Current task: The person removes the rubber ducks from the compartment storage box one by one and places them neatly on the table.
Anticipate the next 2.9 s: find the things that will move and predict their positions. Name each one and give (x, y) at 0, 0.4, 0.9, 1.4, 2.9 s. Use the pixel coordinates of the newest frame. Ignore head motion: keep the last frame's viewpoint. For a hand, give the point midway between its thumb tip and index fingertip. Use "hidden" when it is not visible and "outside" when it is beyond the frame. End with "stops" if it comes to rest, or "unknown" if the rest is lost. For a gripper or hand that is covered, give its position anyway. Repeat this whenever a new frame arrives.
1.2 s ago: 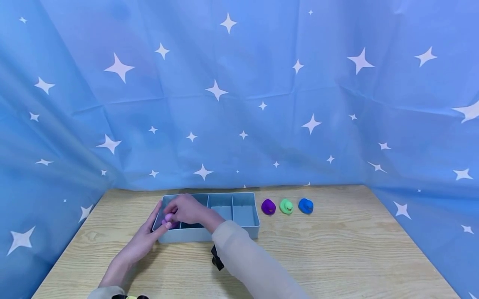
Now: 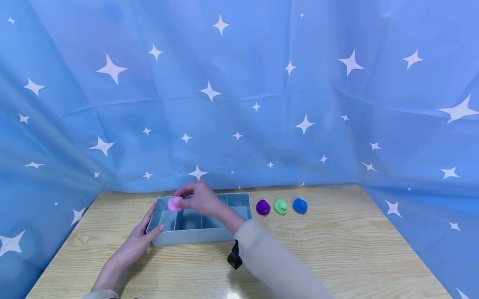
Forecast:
pink rubber duck: (175, 204) (203, 196) (251, 185) (293, 188) (319, 206)
right hand: (179, 201) (207, 194) (256, 184) (300, 188) (327, 204)

